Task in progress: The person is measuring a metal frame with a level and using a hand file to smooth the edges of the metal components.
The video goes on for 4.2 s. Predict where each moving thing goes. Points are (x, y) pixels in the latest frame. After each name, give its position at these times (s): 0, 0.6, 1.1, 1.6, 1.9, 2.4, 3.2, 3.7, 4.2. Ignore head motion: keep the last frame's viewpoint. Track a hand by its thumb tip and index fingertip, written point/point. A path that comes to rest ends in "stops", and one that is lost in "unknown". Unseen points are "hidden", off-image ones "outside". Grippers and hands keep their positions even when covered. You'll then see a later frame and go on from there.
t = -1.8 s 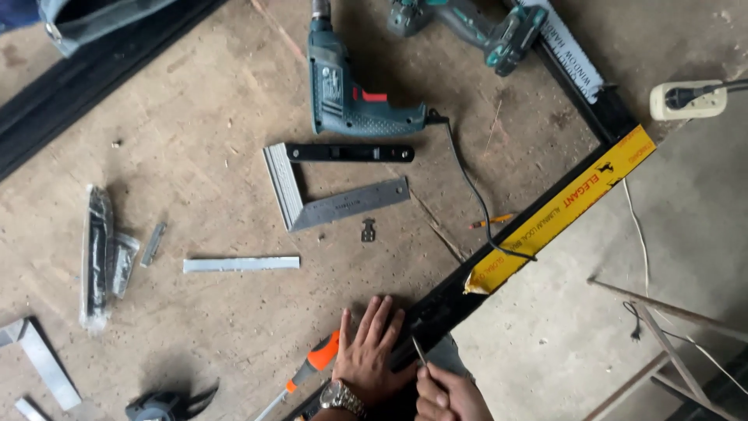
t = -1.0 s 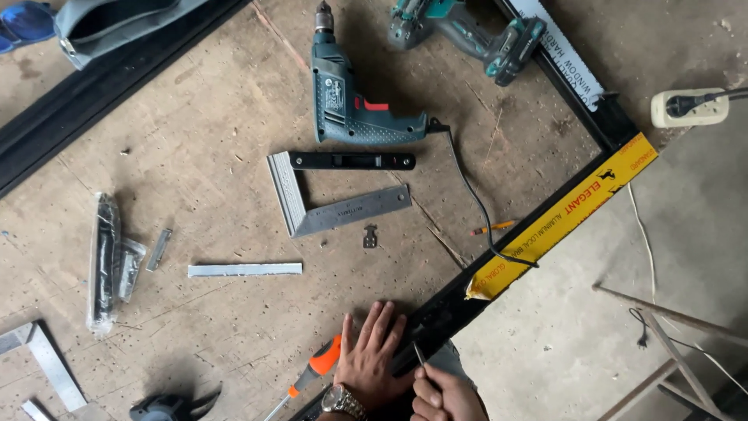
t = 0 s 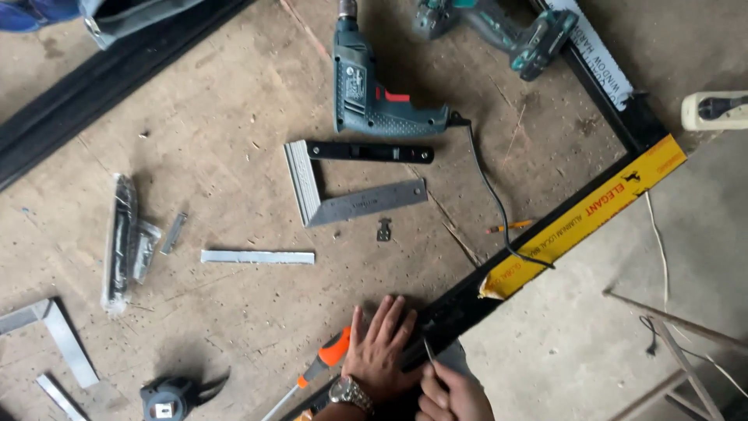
flat metal hand file: (431, 355) (432, 361) (434, 347) (440, 354) (440, 357) (435, 345) (440, 355) (547, 413) (508, 311)
left hand: (429, 366)/(414, 310) (428, 367)/(413, 309) (429, 363)/(415, 308) (431, 363)/(416, 308) (432, 363)/(417, 308) (431, 363)/(416, 308) (432, 366)/(416, 311) (430, 374)/(415, 316) (286, 406)/(250, 394)
right hand: (437, 361)/(431, 373) (438, 362)/(434, 371) (438, 357)/(447, 380) (444, 355)/(440, 363) (446, 358)/(441, 369) (439, 355)/(461, 384) (447, 358)/(445, 369) (532, 392)/outside (531, 343)/(503, 306)

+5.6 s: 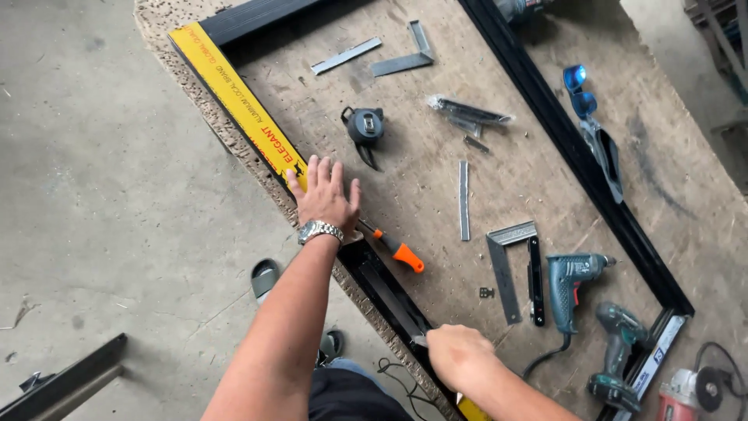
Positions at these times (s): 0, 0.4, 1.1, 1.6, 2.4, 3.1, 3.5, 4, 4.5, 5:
flat metal hand file: (421, 340) (428, 349) (425, 356) (422, 354) (392, 318) (365, 285) (365, 265) (368, 261) (359, 273) (356, 273)
left hand: (357, 183)/(341, 164) (355, 184)/(339, 165) (356, 185)/(339, 167) (358, 184)/(346, 170) (360, 239)/(376, 204) (340, 270)/(372, 246) (336, 270)/(370, 249) stops
right hand: (449, 349)/(448, 372) (457, 364)/(441, 344) (436, 382)/(426, 361) (434, 375)/(424, 357) unknown

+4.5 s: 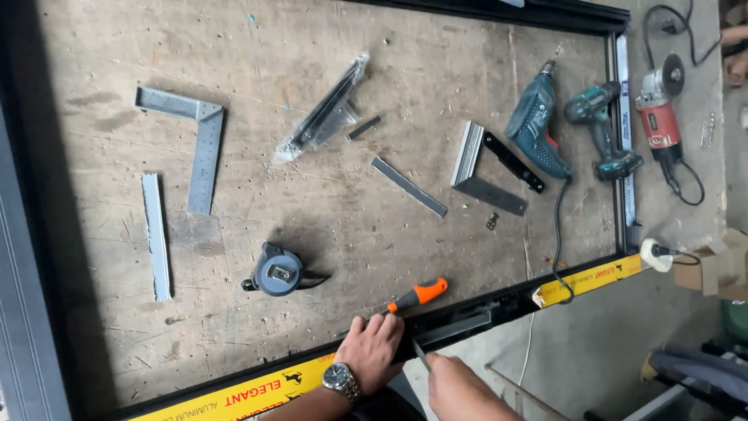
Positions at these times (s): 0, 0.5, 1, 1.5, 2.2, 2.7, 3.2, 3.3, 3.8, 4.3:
flat metal hand file: (422, 357) (420, 360) (420, 349) (423, 354) (424, 355) (422, 353) (423, 351) (424, 353) (598, 315) (520, 264)
left hand: (405, 362)/(399, 317) (405, 362)/(400, 316) (406, 362)/(401, 313) (404, 359)/(402, 312) (409, 359)/(401, 311) (407, 361)/(403, 312) (405, 363)/(399, 314) (407, 362)/(401, 313) (409, 337)/(405, 322) (403, 339)/(380, 320)
right hand: (434, 369)/(426, 374) (434, 376)/(429, 378) (433, 369)/(430, 375) (434, 370)/(437, 381) (432, 368)/(433, 376) (435, 372)/(433, 380) (433, 368)/(431, 375) (434, 372)/(434, 380) (603, 296)/(566, 275) (525, 276)/(506, 259)

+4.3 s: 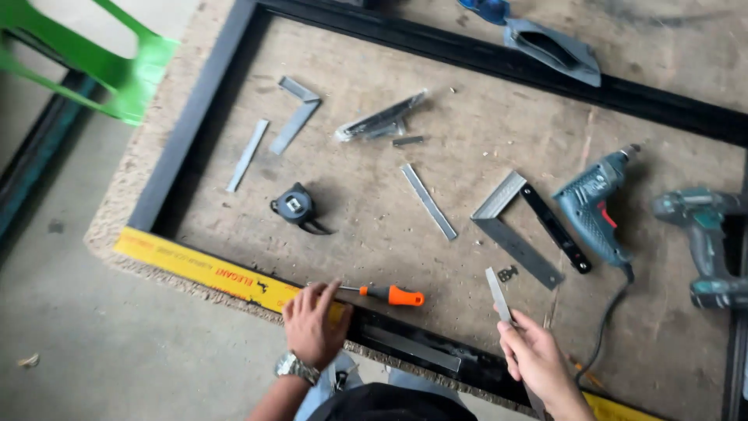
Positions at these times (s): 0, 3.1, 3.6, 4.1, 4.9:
flat metal hand file: (506, 313) (431, 348) (425, 344) (416, 341) (402, 336)
left hand: (352, 312)/(340, 281) (250, 267)/(210, 295) (251, 264)/(210, 294) (251, 262)/(211, 291) (247, 266)/(205, 293)
right hand: (503, 326)/(495, 305) (457, 374)/(445, 359) (452, 370)/(437, 353) unknown

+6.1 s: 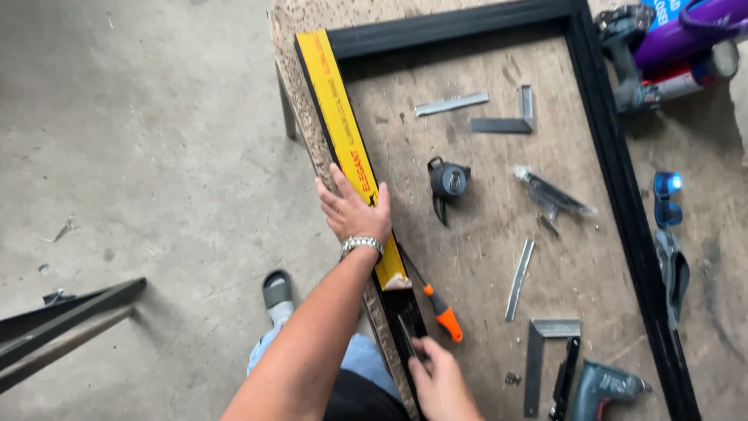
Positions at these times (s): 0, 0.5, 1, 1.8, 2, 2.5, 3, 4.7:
flat metal hand file: (410, 339) (418, 351) (434, 419) (429, 405) (430, 401) outside outside hidden
left hand: (384, 187)/(331, 166) (383, 187)/(329, 168) (384, 186)/(331, 167) (386, 190)/(332, 174) (384, 187)/(332, 173) (486, 334)/(480, 301) (470, 387)/(492, 370) (375, 230)/(337, 215)
right hand: (413, 360)/(407, 349) (417, 390)/(416, 372) outside outside/(432, 419) outside/(430, 415) outside outside unknown

